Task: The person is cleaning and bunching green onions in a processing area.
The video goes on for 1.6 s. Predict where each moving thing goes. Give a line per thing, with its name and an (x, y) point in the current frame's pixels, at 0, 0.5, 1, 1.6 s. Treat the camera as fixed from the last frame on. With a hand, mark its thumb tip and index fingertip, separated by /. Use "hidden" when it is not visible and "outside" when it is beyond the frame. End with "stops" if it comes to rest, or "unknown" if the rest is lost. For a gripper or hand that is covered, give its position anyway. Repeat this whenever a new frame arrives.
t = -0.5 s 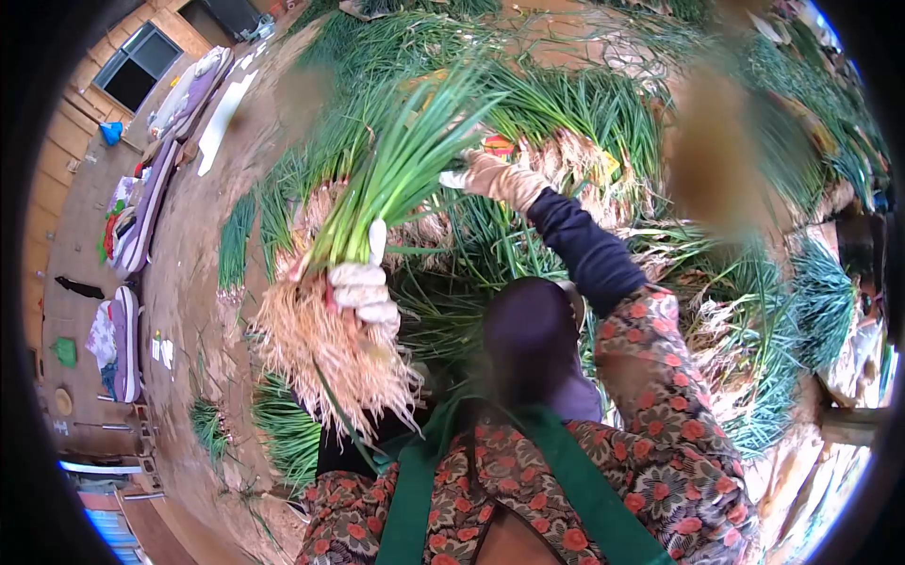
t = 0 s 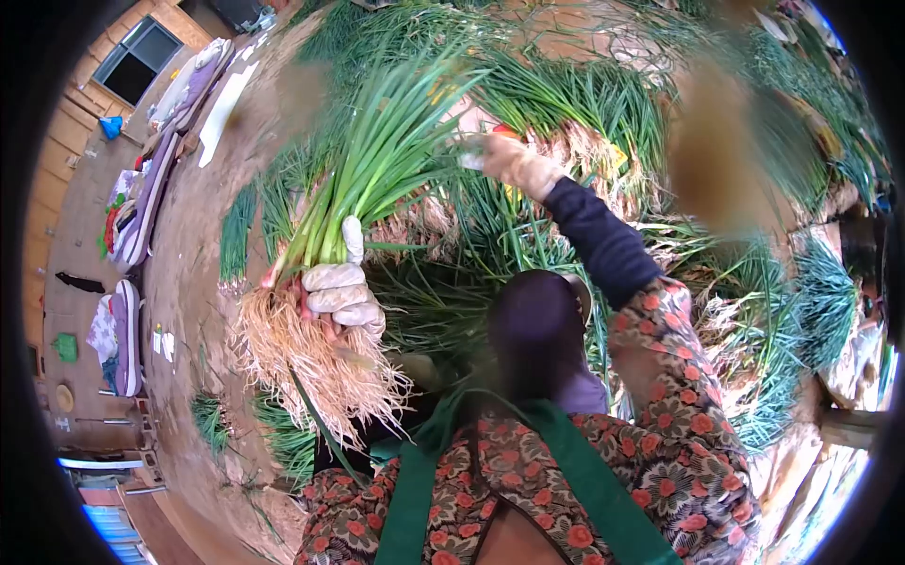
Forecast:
bunch of green onions with roots: (332, 233) (295, 234) (295, 211) (213, 235)
left hand: (295, 278)/(318, 257) (280, 273)/(302, 249) (269, 253)/(294, 224) (220, 216)/(231, 196)
right hand: (464, 164)/(467, 151) (494, 231)/(495, 215) (481, 249)/(469, 215) (496, 216)/(477, 180)

